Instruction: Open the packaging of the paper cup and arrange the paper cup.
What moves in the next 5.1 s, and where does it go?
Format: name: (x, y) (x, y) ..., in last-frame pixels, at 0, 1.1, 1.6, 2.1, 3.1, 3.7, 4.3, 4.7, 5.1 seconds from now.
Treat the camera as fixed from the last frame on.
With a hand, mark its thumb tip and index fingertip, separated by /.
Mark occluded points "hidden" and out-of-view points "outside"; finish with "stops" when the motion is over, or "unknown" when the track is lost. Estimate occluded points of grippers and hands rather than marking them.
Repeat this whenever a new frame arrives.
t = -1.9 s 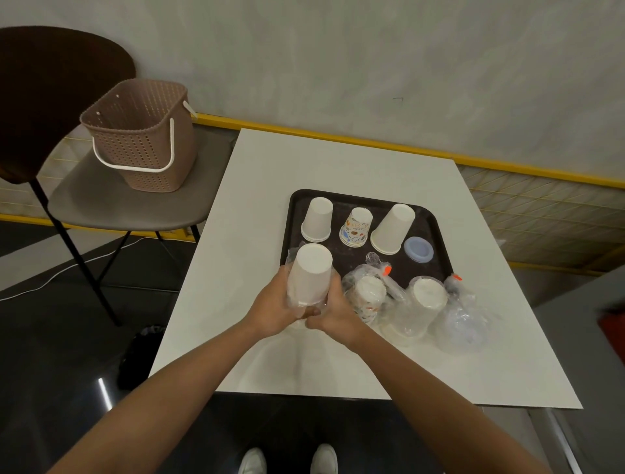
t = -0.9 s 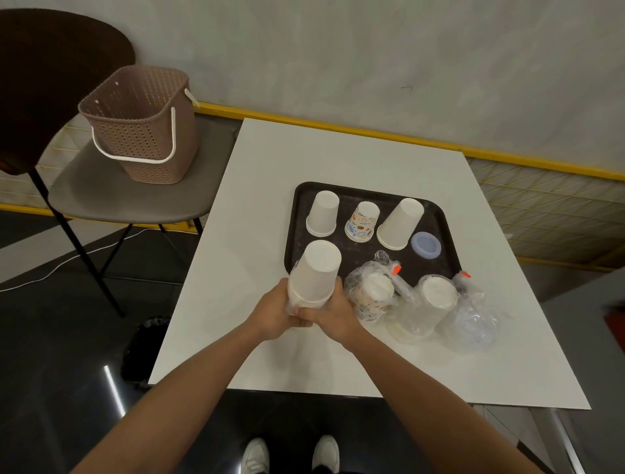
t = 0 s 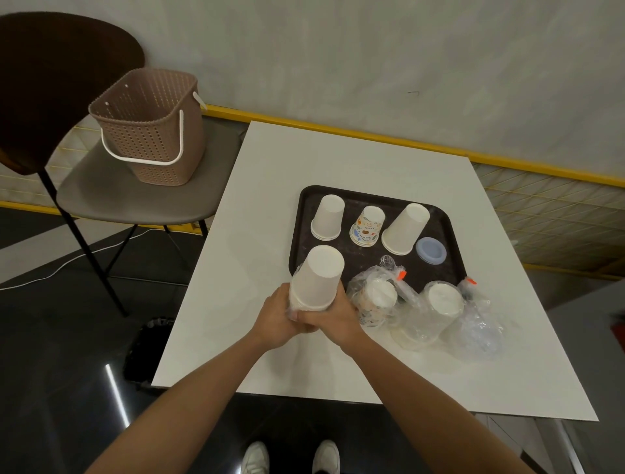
tall stack of white paper cups: (315, 281) (310, 266) (308, 262) (280, 264) (289, 271) (313, 279) (311, 287) (302, 289) (304, 287)
clear plastic cup sleeve: (298, 311) (290, 310) (284, 315) (295, 335) (289, 336) (287, 351) (284, 359) (272, 359) (261, 354)
left hand: (321, 326)/(309, 287) (313, 326)/(300, 286) (307, 327)/(288, 276) (304, 322)/(294, 278) (309, 327)/(296, 274) (309, 336)/(296, 299) (300, 334)/(296, 306) (296, 334)/(283, 310) (284, 325)/(268, 322)
right hand: (289, 316)/(316, 276) (285, 317)/(310, 270) (288, 320)/(307, 271) (287, 335)/(302, 281) (294, 335)/(307, 275) (289, 339)/(307, 291) (289, 341)/(305, 293) (278, 305)/(308, 247) (292, 286)/(314, 248)

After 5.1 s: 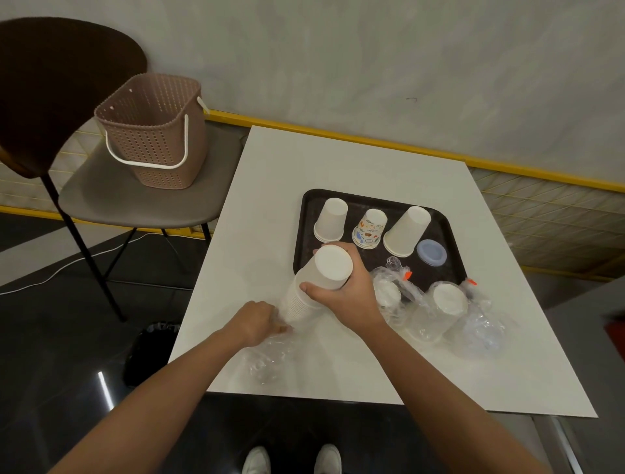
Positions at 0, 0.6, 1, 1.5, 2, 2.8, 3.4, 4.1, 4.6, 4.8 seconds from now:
clear plastic cup sleeve: (270, 355) (265, 351) (274, 339) (269, 324) (245, 322) stops
small bunch of white paper cups: hidden hidden hidden hidden hidden hidden (324, 276) (343, 216) (348, 201) (344, 210)
left hand: (290, 326)/(273, 323) (283, 317)/(277, 311) (282, 305)/(285, 296) (272, 288)/(273, 288) (263, 285)/(242, 266) (288, 280)/(274, 240) (327, 308)/(322, 269) (351, 245)/(342, 203) (359, 217)/(349, 183) (357, 226)/(347, 193)
right hand: (301, 287)/(322, 249) (307, 280)/(331, 244) (304, 280)/(329, 242) (298, 295)/(319, 257) (297, 296)/(321, 258) (305, 293)/(327, 257) (306, 292)/(326, 257) (326, 217)/(351, 182) (335, 189)/(358, 160) (330, 195)/(353, 168)

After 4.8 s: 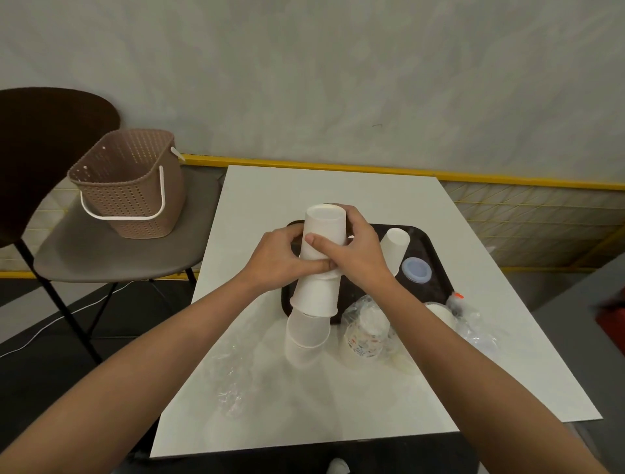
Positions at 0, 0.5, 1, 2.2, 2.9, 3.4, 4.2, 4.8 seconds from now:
small bunch of white paper cups: (321, 246) (315, 288) (310, 311) (322, 215) (319, 212) (318, 236) (315, 251) (315, 251)
left hand: (335, 261)/(322, 229) (327, 315)/(316, 278) (318, 346)/(308, 303) (334, 238)/(318, 210) (333, 225)/(312, 207) (324, 252)/(310, 229) (314, 257)/(299, 226) (276, 300)/(290, 261)
right hand: (306, 235)/(325, 206) (300, 292)/(317, 257) (295, 332)/(308, 292) (312, 209)/(330, 189) (322, 198)/(322, 182) (324, 230)/(321, 212) (324, 228)/(319, 216) (294, 262)/(292, 242)

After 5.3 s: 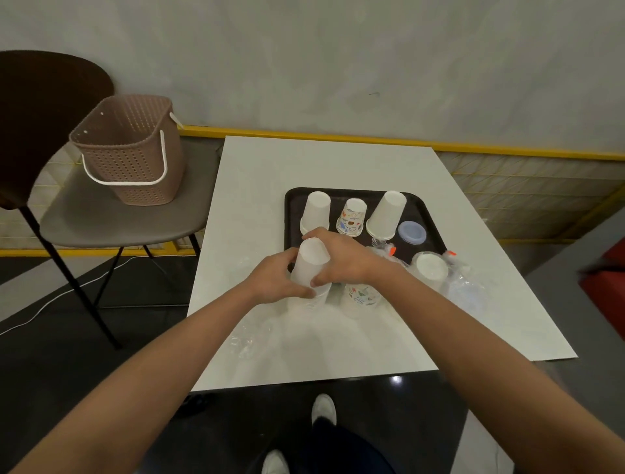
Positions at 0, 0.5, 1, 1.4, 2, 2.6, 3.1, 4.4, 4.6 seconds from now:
small bunch of white paper cups: (311, 262) (311, 257) (312, 221) (320, 175) (323, 167) (321, 204) stops
left hand: (316, 293)/(309, 256) (320, 287)/(311, 255) (321, 246)/(313, 215) (327, 200)/(319, 171) (331, 186)/(319, 167) (328, 222)/(316, 202) (318, 226)/(310, 196) (317, 293)/(306, 254) (318, 292)/(305, 255)
right hand: (311, 284)/(303, 239) (309, 279)/(306, 238) (306, 237)/(303, 193) (315, 189)/(312, 147) (317, 166)/(317, 144) (317, 208)/(313, 188) (315, 205)/(316, 177) (307, 277)/(302, 242) (307, 276)/(302, 241)

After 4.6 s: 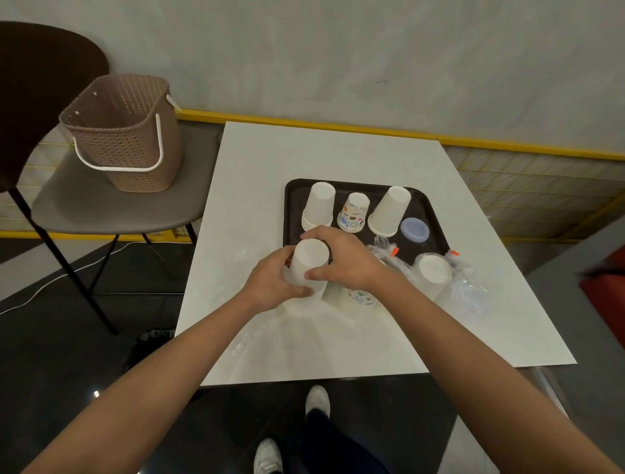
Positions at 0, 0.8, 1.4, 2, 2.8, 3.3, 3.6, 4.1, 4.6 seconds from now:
small bunch of white paper cups: (309, 262) (308, 263) (313, 234) (328, 163) (329, 168) (323, 193) (323, 193) (322, 198) (322, 198)
left hand: (316, 291)/(304, 251) (318, 288)/(305, 252) (321, 257)/(310, 223) (336, 183)/(320, 152) (338, 182)/(323, 166) (331, 211)/(318, 186) (327, 216)/(314, 184) (306, 199)/(292, 170) (310, 262)/(309, 222)
right hand: (305, 275)/(301, 237) (302, 274)/(300, 237) (303, 233)/(305, 196) (316, 155)/(321, 124) (325, 168)/(326, 146) (322, 199)/(319, 180) (322, 198)/(319, 177) (315, 169)/(314, 152) (306, 222)/(307, 208)

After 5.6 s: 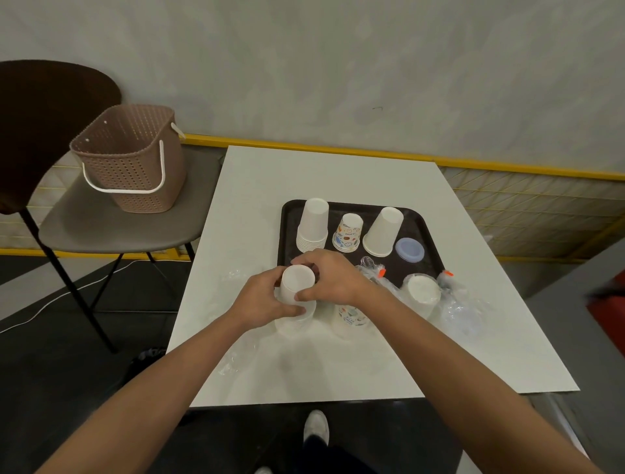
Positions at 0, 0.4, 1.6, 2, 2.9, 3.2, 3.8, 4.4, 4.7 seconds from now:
small bunch of white paper cups: (297, 287) (295, 273) (315, 178) (315, 178) (316, 213) stops
left hand: (306, 310)/(299, 275) (305, 293)/(298, 260) (327, 182)/(309, 160) (325, 184)/(310, 161) (324, 225)/(317, 201) (321, 228)/(304, 192) (299, 257)/(297, 226) (299, 313)/(297, 273) (305, 313)/(297, 274)
right hand: (295, 296)/(290, 265) (291, 276)/(288, 244) (314, 167)/(317, 145) (324, 158)/(323, 150) (323, 207)/(317, 201) (322, 196)/(318, 183) (297, 215)/(295, 202) (291, 298)/(285, 260) (291, 301)/(284, 273)

